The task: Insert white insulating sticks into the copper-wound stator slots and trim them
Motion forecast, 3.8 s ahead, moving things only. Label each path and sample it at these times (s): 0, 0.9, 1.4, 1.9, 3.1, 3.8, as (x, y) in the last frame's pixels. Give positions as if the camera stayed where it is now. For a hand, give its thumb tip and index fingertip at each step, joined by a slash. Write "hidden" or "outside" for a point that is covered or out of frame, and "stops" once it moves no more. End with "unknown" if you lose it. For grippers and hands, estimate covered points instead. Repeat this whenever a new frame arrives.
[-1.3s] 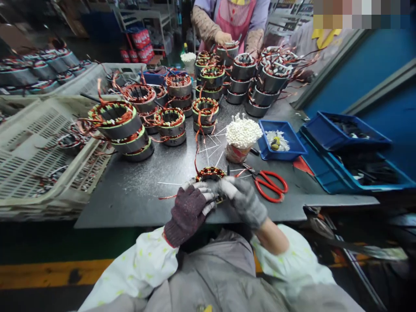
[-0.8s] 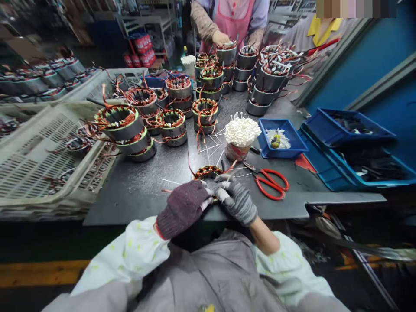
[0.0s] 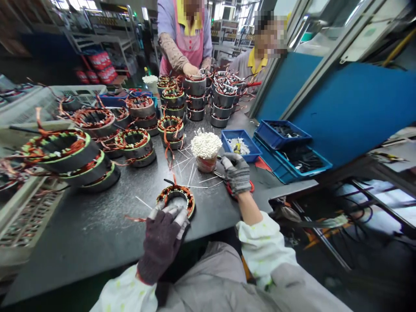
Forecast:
thin white plastic stick: (144, 204) (142, 218) (141, 218) (140, 217) (137, 221) hidden
thin white plastic stick: hidden (193, 221) (182, 200) (186, 207) (201, 224) (200, 223)
left hand: (180, 223)/(188, 212) (180, 214)/(183, 209) (178, 212)/(179, 203) (181, 215)/(187, 207) (183, 213)/(187, 208) (161, 224)/(173, 206)
right hand: (220, 159)/(221, 159) (209, 243)/(203, 250) (195, 220)/(189, 225) (187, 214)/(188, 217) (219, 190)/(211, 196) (195, 206)/(185, 201)

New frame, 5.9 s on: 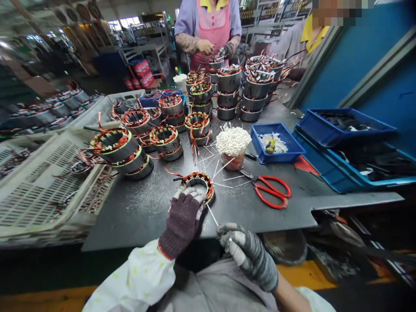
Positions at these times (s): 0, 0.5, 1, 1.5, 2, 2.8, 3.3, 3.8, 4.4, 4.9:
copper-wound stator: (197, 189) (197, 188) (197, 188) (195, 191) (194, 190) (198, 192) (196, 189) (209, 202) (204, 196) (203, 195)
red-handled scissors: (265, 187) (265, 187) (265, 187) (265, 187) (265, 187) (265, 187) (265, 187) (265, 187) (281, 195) (236, 210)
thin white plastic stick: (213, 216) (212, 214) (203, 201) (209, 204) (206, 202) (218, 199) (219, 173) (229, 241) (235, 197) (214, 172)
left hand: (198, 207)/(204, 196) (200, 204)/(205, 197) (199, 204)/(203, 194) (201, 203)/(205, 197) (200, 206)/(206, 199) (203, 204)/(206, 198) (196, 209)/(200, 202) (208, 222)/(214, 215) (201, 211)/(204, 209) (199, 208)/(201, 207)
right hand: (231, 243)/(223, 245) (234, 241)/(226, 244) (214, 221)/(205, 220) (210, 204)/(213, 209) (209, 204)/(211, 207) (222, 194)/(216, 198) (212, 196)/(205, 205) (246, 183)/(239, 184) (274, 200)/(272, 191) (226, 215)/(233, 197)

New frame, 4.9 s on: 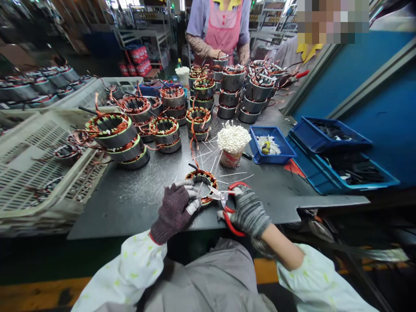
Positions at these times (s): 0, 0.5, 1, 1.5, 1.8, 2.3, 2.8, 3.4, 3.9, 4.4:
copper-wound stator: (201, 188) (200, 187) (199, 187) (196, 187) (196, 186) (194, 189) (182, 191) (160, 113) (157, 116) (157, 116)
copper-wound stator: (198, 119) (198, 119) (198, 119) (198, 119) (198, 119) (198, 119) (198, 119) (198, 119) (199, 122) (142, 200)
red-handled scissors: (230, 205) (233, 206) (232, 206) (230, 195) (237, 213) (255, 197) (268, 178) stops
thin white plastic stick: (213, 166) (208, 175) (206, 177) hidden hidden hidden hidden hidden hidden hidden
left hand: (197, 200)/(198, 199) (197, 200)/(198, 199) (197, 199)/(198, 199) (198, 200)/(198, 198) (182, 192)/(187, 185) (186, 201)/(187, 186) (190, 198)/(186, 198) (180, 117)/(172, 106) (206, 118)/(198, 123) (159, 207)/(151, 209)
right hand: (220, 209)/(228, 192) (224, 213)/(232, 198) (223, 212)/(233, 202) (223, 193)/(232, 190) (233, 218)/(236, 201) (247, 194)/(256, 194) (211, 193)/(210, 178) (204, 188)/(199, 175) (206, 183)/(203, 170) (211, 176)/(208, 173)

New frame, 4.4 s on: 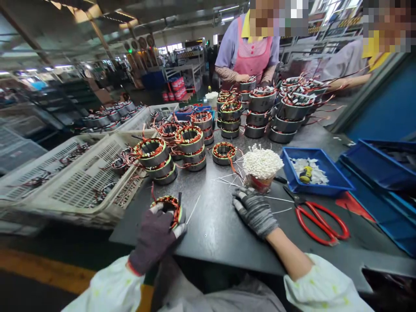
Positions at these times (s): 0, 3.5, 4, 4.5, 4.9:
copper-wound stator: (168, 215) (221, 202) (218, 202) stops
left hand: (182, 225)/(175, 225) (216, 213)/(226, 210) (215, 216)/(225, 213) (212, 218)/(224, 213) (218, 217)/(224, 211)
right hand: (236, 200)/(233, 195) (256, 206)/(252, 212) (270, 173)/(273, 169) unknown

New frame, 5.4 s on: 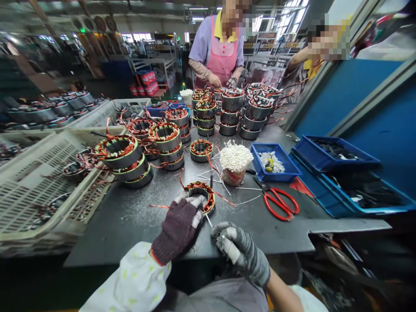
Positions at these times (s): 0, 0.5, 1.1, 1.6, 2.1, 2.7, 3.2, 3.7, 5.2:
copper-wound stator: (198, 198) (198, 198) (196, 199) (198, 199) (197, 199) (205, 206) (208, 205) (203, 209) (198, 200)
thin white plastic stick: (209, 221) (209, 211) (211, 212) (210, 214) (222, 219) (220, 229) (222, 190) (229, 187) hidden
left hand: (199, 213)/(204, 201) (203, 209)/(206, 203) (205, 213)/(209, 207) (206, 216)/(212, 210) (206, 213)/(210, 208) (205, 222)/(207, 217) (200, 225)/(205, 219) (207, 232)/(212, 227) (199, 215)/(205, 211)
right hand: (223, 241)/(217, 245) (212, 209)/(214, 214) (217, 215)/(216, 218) (212, 214)/(208, 213) (227, 209)/(223, 214) (216, 219)/(214, 221) (217, 217)/(209, 216) (210, 209)/(205, 211) (246, 236)/(236, 230)

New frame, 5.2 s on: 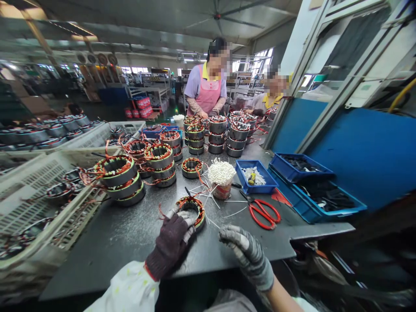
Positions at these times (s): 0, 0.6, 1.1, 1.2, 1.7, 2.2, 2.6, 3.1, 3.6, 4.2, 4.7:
thin white plastic stick: (213, 224) (208, 227) (209, 218) (209, 218) (208, 240) (202, 224) (200, 227) (217, 236) (213, 191) (215, 206) hidden
left hand: (191, 229)/(196, 224) (187, 229)/(196, 223) (188, 227)/(195, 223) (188, 228)/(196, 222) (193, 228)/(197, 223) (194, 224)/(197, 217) (195, 229)/(201, 221) (198, 226)/(202, 220) (198, 227)/(198, 221) (180, 231)/(190, 228) (193, 235)/(197, 228)
right hand: (233, 244)/(223, 238) (220, 253)/(212, 250) (218, 250)/(214, 240) (220, 247)/(215, 238) (227, 268)/(217, 272) (203, 227)/(204, 227) (201, 226)/(200, 227) (219, 212)/(214, 221) (193, 208)/(192, 217) (195, 219)/(193, 225) (232, 184)/(232, 185)

